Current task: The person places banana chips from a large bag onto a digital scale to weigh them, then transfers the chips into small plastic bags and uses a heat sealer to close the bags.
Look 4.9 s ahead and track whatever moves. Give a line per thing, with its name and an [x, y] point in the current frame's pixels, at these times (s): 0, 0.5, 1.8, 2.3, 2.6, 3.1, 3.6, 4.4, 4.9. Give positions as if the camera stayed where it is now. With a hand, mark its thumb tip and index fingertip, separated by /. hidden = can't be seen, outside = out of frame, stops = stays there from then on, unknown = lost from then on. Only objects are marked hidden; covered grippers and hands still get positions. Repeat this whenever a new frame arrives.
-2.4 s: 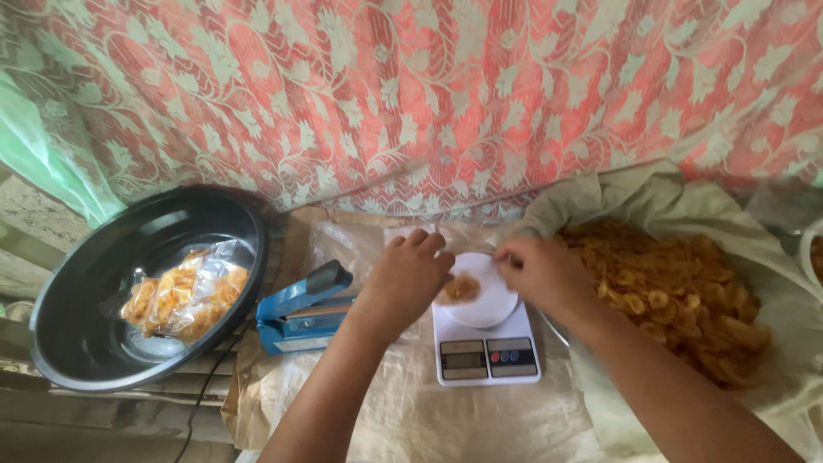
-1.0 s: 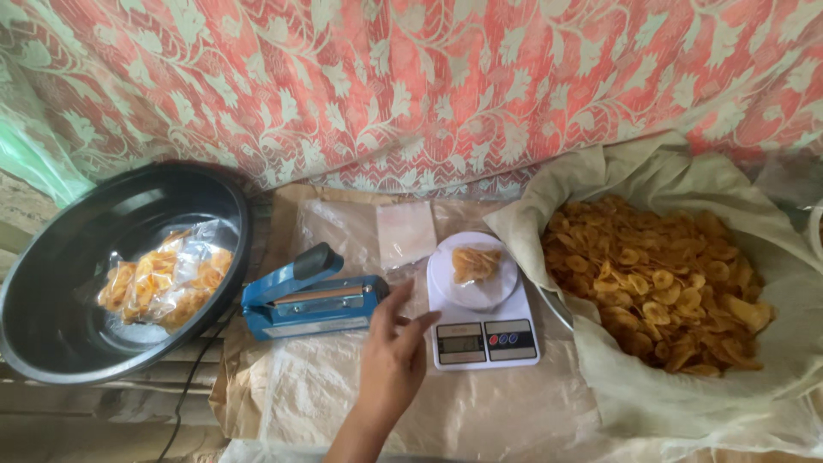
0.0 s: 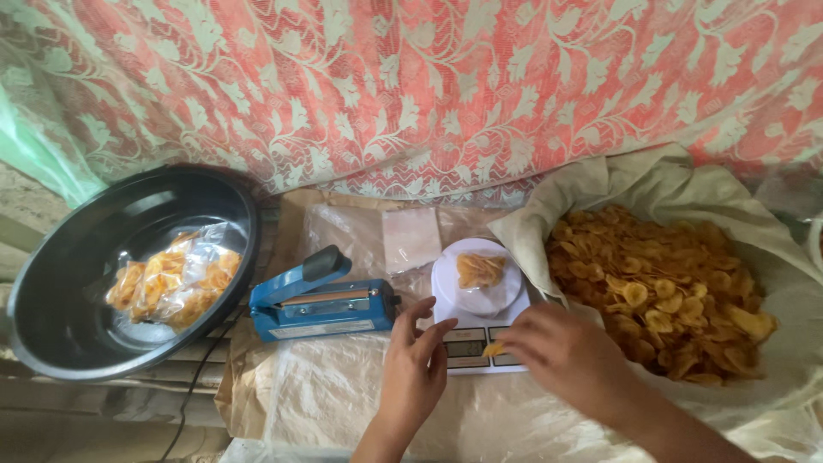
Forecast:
small clear bag of banana chips: [480, 273] [480, 273] [475, 302] [408, 395] [397, 369] [408, 356] [398, 373] [420, 348] [414, 335]
left hand: [436, 347]/[452, 322] [429, 355]/[444, 328] [449, 311]/[443, 303] [378, 391]/[372, 381] [374, 380]/[366, 372] [383, 375]/[375, 367] [378, 356]/[353, 306] [380, 325]/[396, 323] [363, 314]/[379, 306]
right hand: [518, 358]/[509, 343] [521, 353]/[536, 346] [507, 315]/[508, 309] [444, 381]/[441, 376] [440, 365]/[429, 359] [441, 360]/[437, 352] [420, 350]/[414, 328] [444, 316]/[433, 309] [432, 296]/[422, 296]

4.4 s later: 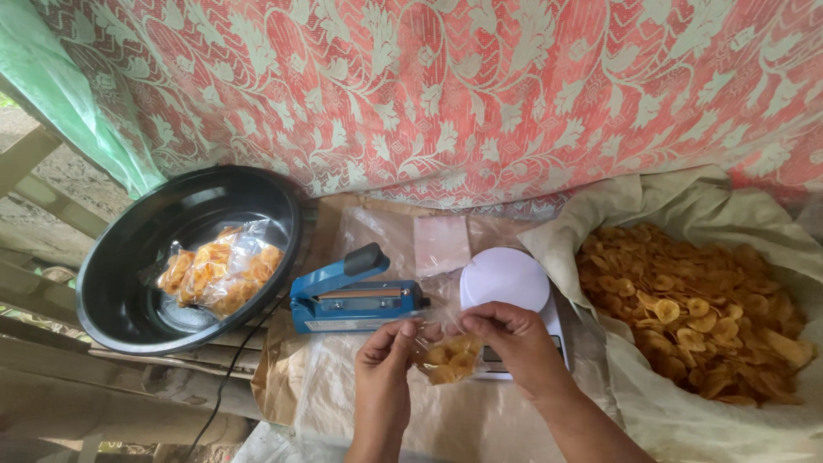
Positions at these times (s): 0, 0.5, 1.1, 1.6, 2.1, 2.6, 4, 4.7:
small clear bag of banana chips: [447, 354] [442, 340] [389, 313] [354, 295] [358, 299] [359, 292] [353, 266] [359, 268]
left hand: [409, 328]/[424, 327] [392, 316]/[407, 309] [339, 325]/[348, 313] [340, 307]/[345, 305] [354, 303]/[349, 293] [349, 306]/[343, 300] [345, 306]/[336, 304] [344, 307]/[334, 306]
right hand: [472, 324]/[461, 316] [460, 303]/[450, 302] [368, 278]/[362, 261] [385, 304]/[369, 299] [383, 313]/[371, 311] [389, 303]/[374, 296] [388, 289]/[368, 272] [390, 294]/[375, 278]

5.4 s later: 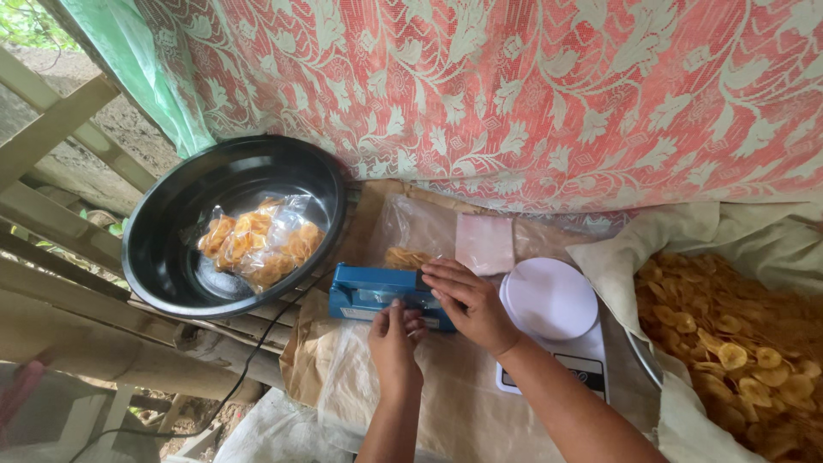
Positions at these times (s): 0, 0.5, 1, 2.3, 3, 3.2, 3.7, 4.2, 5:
small clear bag of banana chips: [406, 261] [406, 261] [405, 260] [499, 330] [468, 383] [466, 392] [262, 258] [271, 281] [271, 281]
stack of empty plastic bags: [485, 243] [485, 243] [485, 243] [485, 243] [485, 243] [485, 243] [485, 243] [485, 243] [493, 260]
left hand: [395, 303]/[402, 307] [399, 298]/[407, 306] [404, 297]/[409, 306] [485, 315]/[487, 326] [445, 366]/[458, 347] [445, 367]/[458, 350] [259, 256]/[265, 251] [375, 315]/[388, 301] [492, 295]/[495, 266]
right hand: [434, 291]/[423, 276] [434, 291]/[423, 276] [434, 291]/[423, 277] [483, 336]/[481, 309] [469, 377]/[465, 358] [470, 378]/[463, 360] [498, 381]/[491, 363] [504, 285]/[502, 263] [522, 283]/[510, 274]

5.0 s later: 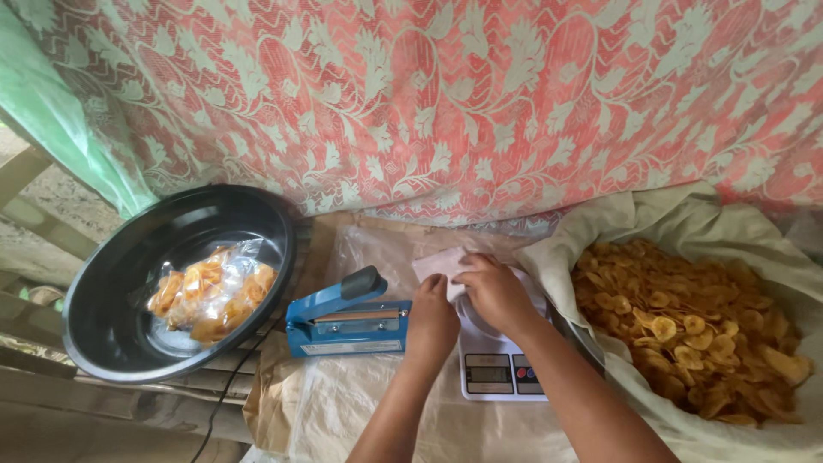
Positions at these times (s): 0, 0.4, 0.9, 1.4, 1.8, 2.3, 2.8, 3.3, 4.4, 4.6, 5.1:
small clear plastic bag: hidden [440, 263] [452, 276] [443, 313] [455, 316] [474, 312] [497, 313] [503, 315] [504, 325] [516, 317] [506, 309]
stack of empty plastic bags: [441, 270] [433, 255] [435, 265] stops
pinch of banana chips: hidden hidden hidden hidden hidden hidden [641, 322] [641, 298] [509, 325] [520, 328] [506, 314]
left hand: [445, 302]/[444, 275] [434, 293]/[429, 260] [444, 300]/[456, 289] [444, 327]/[439, 329] [444, 330]/[442, 327] [453, 331]/[450, 325] [479, 332]/[490, 312] [488, 331]/[494, 305] [498, 335]/[506, 304] [503, 318]/[510, 283] [492, 319]/[499, 286]
right hand: [470, 287]/[458, 280] [446, 280]/[447, 279] [501, 266]/[491, 262] [451, 323]/[462, 294] [473, 322]/[479, 307] [658, 331]/[666, 316] [647, 331]/[648, 311] [652, 307]/[642, 300] [516, 328]/[510, 316] [560, 299]/[547, 276] [648, 335]/[639, 322]

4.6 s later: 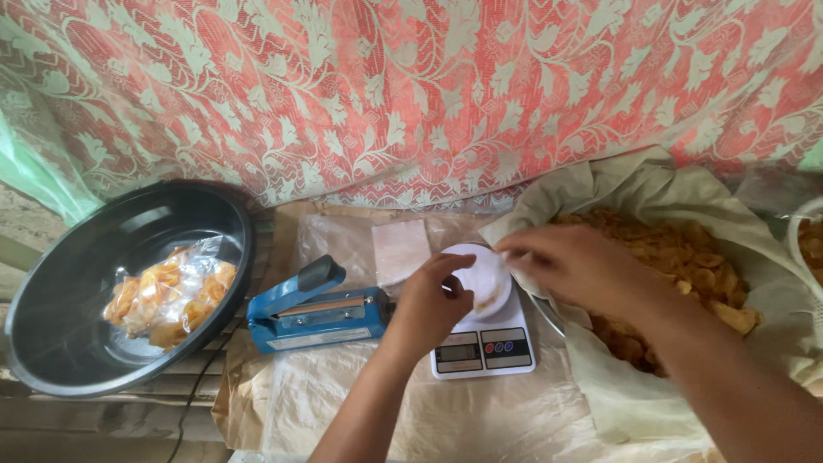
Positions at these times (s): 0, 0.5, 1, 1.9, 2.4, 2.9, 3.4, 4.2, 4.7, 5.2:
small clear plastic bag: [481, 293] [471, 286] [484, 304] [458, 286] [462, 289] [473, 298] [473, 303] [447, 274] [453, 279] [468, 289]
pinch of banana chips: [485, 304] [471, 291] [488, 308] hidden hidden hidden hidden hidden hidden hidden
pinch of banana chips: hidden [603, 299] [480, 293] hidden hidden hidden hidden hidden hidden hidden
pinch of banana chips: hidden hidden hidden [627, 280] [623, 276] [607, 259] [470, 283] hidden hidden hidden
left hand: [467, 295]/[473, 261] [458, 297]/[463, 264] [473, 316]/[484, 281] [450, 292]/[452, 261] [452, 296]/[459, 263] [460, 303]/[466, 272] [457, 303]/[469, 271] [449, 277]/[443, 246] [448, 282]/[451, 253] [458, 295]/[468, 264]
right hand: [520, 272]/[507, 251] [611, 302]/[603, 291] [500, 297]/[487, 283] [637, 284]/[634, 266] [633, 277]/[629, 261] [624, 248]/[613, 243] [490, 286]/[473, 270] [594, 246]/[594, 231] [642, 294]/[638, 266] [641, 288]/[633, 272]

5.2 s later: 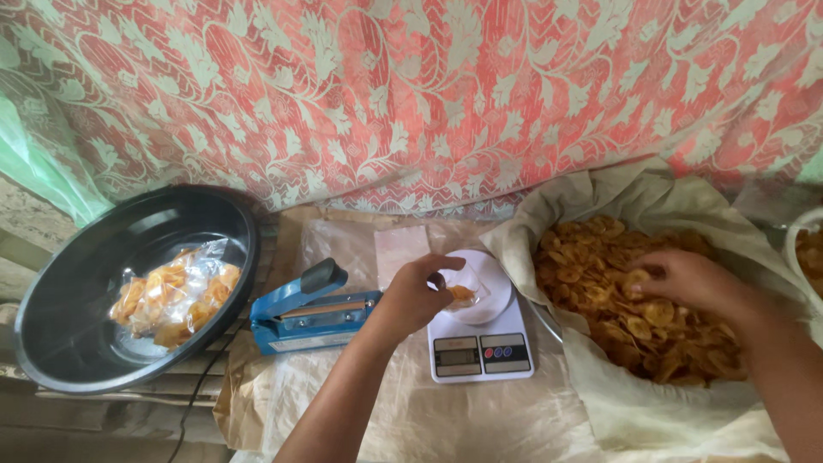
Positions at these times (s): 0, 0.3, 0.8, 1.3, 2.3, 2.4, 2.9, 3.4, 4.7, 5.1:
small clear plastic bag: [462, 292] [460, 294] [467, 292] [450, 289] [453, 273] [455, 276] [457, 287] [440, 282] [459, 280] [459, 280]
pinch of banana chips: [635, 283] [642, 282] [496, 255] [449, 281] hidden hidden hidden hidden hidden hidden
pinch of banana chips: hidden hidden hidden hidden [632, 306] [626, 302] [571, 276] [442, 277] hidden hidden
left hand: [452, 298]/[462, 267] [449, 299]/[460, 268] [457, 293]/[467, 264] [448, 291]/[455, 263] [438, 274]/[451, 247] [439, 275]/[453, 249] [445, 284]/[461, 261] [424, 283]/[444, 259] [400, 375]/[412, 352] [386, 394]/[401, 368]
right hand: [635, 292]/[628, 275] [645, 287]/[641, 272] [508, 262]/[501, 248] [459, 286]/[449, 273] [624, 307]/[624, 289] [631, 301]/[626, 287] [578, 283]/[581, 274] [454, 279]/[454, 272] [561, 440]/[559, 421] [593, 462]/[584, 439]

